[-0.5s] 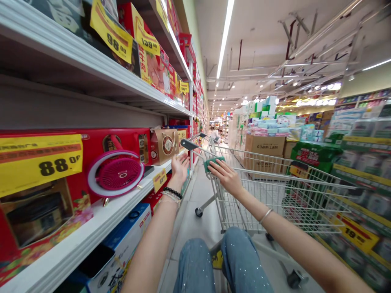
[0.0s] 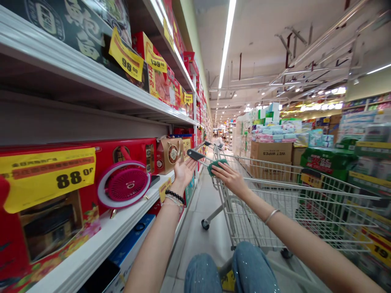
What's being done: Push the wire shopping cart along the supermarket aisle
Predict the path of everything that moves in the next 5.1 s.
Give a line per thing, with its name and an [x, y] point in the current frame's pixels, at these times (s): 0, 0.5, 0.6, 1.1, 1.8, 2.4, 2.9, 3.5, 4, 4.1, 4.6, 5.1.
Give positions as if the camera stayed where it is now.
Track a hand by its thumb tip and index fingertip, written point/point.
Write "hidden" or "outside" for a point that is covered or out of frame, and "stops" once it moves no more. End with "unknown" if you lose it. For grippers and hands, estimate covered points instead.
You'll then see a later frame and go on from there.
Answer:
wire shopping cart: [272, 208] [270, 207] [271, 206] [267, 205] [272, 201] [270, 199] [251, 192] [238, 188] [226, 183] [223, 182] [232, 182] [230, 181]
green cleaning cloth: [218, 167] [213, 165] [215, 165] [201, 155] [229, 168] [260, 179] [246, 175] [235, 171] [259, 167] [263, 165] [295, 152] [288, 149]
left hand: [181, 159]/[192, 156] [177, 158]/[191, 155] [176, 156]/[188, 154] [177, 155]/[189, 150] [193, 160]/[194, 153] [213, 163]/[212, 165] [205, 161]/[204, 163] [215, 166]/[215, 166] [248, 177]/[247, 169] [256, 178]/[256, 170] [237, 149]/[237, 147] [246, 156]/[251, 149]
right hand: [220, 174]/[209, 171] [217, 173]/[206, 169] [220, 172]/[208, 168] [201, 162]/[191, 159] [234, 177]/[221, 172] [268, 191]/[254, 179] [253, 186]/[241, 176] [247, 184]/[235, 170] [268, 181]/[259, 162] [274, 181]/[265, 161] [304, 168]/[295, 148] [287, 162]/[274, 146]

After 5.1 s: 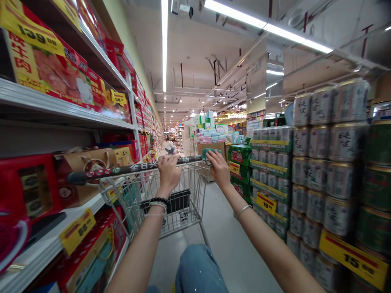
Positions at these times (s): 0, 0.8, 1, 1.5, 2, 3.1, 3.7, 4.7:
wire shopping cart: [166, 195] [169, 198] [170, 199] [174, 201] [176, 201] [174, 205] [171, 206] [169, 207]
green cleaning cloth: [211, 154] [202, 157] [203, 161] [197, 163] [206, 157] [217, 154] [164, 162] [121, 172]
left hand: [180, 166]/[184, 158] [185, 166]/[188, 158] [184, 165]/[188, 159] [190, 167]/[192, 161] [189, 168]/[190, 159] [114, 178]/[116, 171] [116, 186]/[118, 172] [98, 190]/[102, 171]
right hand: [212, 165]/[202, 153] [204, 169]/[196, 157] [208, 171]/[197, 165] [202, 175]/[191, 170] [208, 164]/[197, 155] [223, 154]/[217, 149] [166, 164]/[162, 160] [119, 187]/[102, 175]

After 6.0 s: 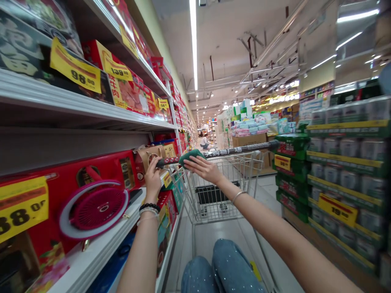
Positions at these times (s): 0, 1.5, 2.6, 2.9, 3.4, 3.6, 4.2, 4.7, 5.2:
green cleaning cloth: [192, 157] [257, 145] [199, 153] [175, 157] [207, 153] [229, 151] [253, 157] [217, 223] [240, 248]
right hand: [196, 168]/[184, 166] [261, 152]/[252, 139] [199, 158]/[192, 150] [170, 166]/[162, 158] [214, 163]/[200, 159] [233, 160]/[221, 155] [260, 172]/[251, 159] [225, 230]/[212, 218] [215, 208]/[221, 214]

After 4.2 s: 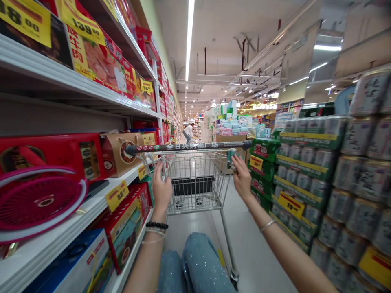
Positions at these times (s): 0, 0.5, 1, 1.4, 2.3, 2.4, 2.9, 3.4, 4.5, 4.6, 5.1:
green cleaning cloth: [232, 156] [190, 220] [209, 244] [228, 268] [209, 246] [204, 232] [199, 235] [198, 230] [254, 146] [252, 140] [218, 148]
left hand: [169, 177]/[165, 162] [187, 219]/[188, 214] unknown
right hand: [236, 171]/[230, 158] [196, 227]/[185, 215] [189, 205]/[194, 211] [197, 214]/[201, 221] [208, 223]/[212, 226] [211, 222]/[214, 214] [207, 227]/[205, 219] [210, 247]/[195, 229] [255, 154]/[256, 140] [254, 150]/[254, 134] [224, 157]/[212, 149]

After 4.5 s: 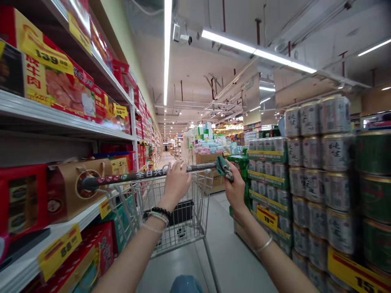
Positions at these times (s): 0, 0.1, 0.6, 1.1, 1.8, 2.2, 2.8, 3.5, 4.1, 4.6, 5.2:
wire shopping cart: [168, 206] [167, 206] [167, 206] [168, 209] [166, 211] [167, 212] [170, 215] [168, 215] [172, 214] [170, 215] [169, 214]
green cleaning cloth: [224, 168] [222, 162] [193, 172] [191, 170] [202, 168] [194, 164] [167, 167] [209, 163] [125, 175] [175, 169] [108, 185]
left hand: [189, 173]/[189, 166] [183, 169]/[182, 165] [177, 170]/[178, 170] [178, 170]/[179, 171] [169, 172]/[170, 171] [141, 173]/[144, 178] [108, 178]/[113, 182] [101, 182]/[108, 183] [85, 187]/[102, 181] [86, 190]/[99, 182] [73, 192]/[91, 182]
right hand: [225, 175]/[224, 162] [225, 171]/[222, 157] [199, 180]/[187, 173] [195, 180]/[183, 173] [206, 177]/[196, 168] [198, 166]/[193, 161] [167, 166]/[166, 164] [210, 164]/[206, 159] [118, 187]/[106, 177] [174, 180]/[166, 167] [109, 199]/[87, 195]

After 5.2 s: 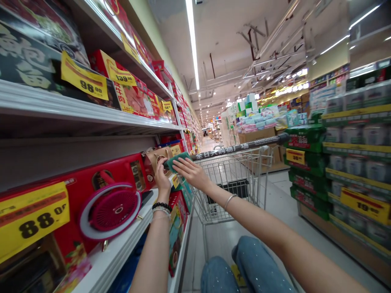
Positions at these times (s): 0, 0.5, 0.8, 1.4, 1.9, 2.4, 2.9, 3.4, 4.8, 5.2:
wire shopping cart: [225, 186] [227, 185] [228, 183] [226, 181] [227, 180] [226, 183] [225, 185] [223, 186] [226, 183] [232, 178]
green cleaning cloth: [178, 161] [195, 157] [215, 150] [243, 142] [278, 135] [267, 136] [214, 148] [200, 151] [260, 140] [236, 145]
right hand: [181, 171]/[168, 168] [202, 166]/[189, 165] [218, 161]/[205, 154] [246, 155]/[234, 143] [278, 147]/[268, 134] [273, 141]/[262, 133] [217, 151]/[210, 147] [199, 159]/[189, 151] [262, 152]/[251, 140] [241, 157]/[232, 142]

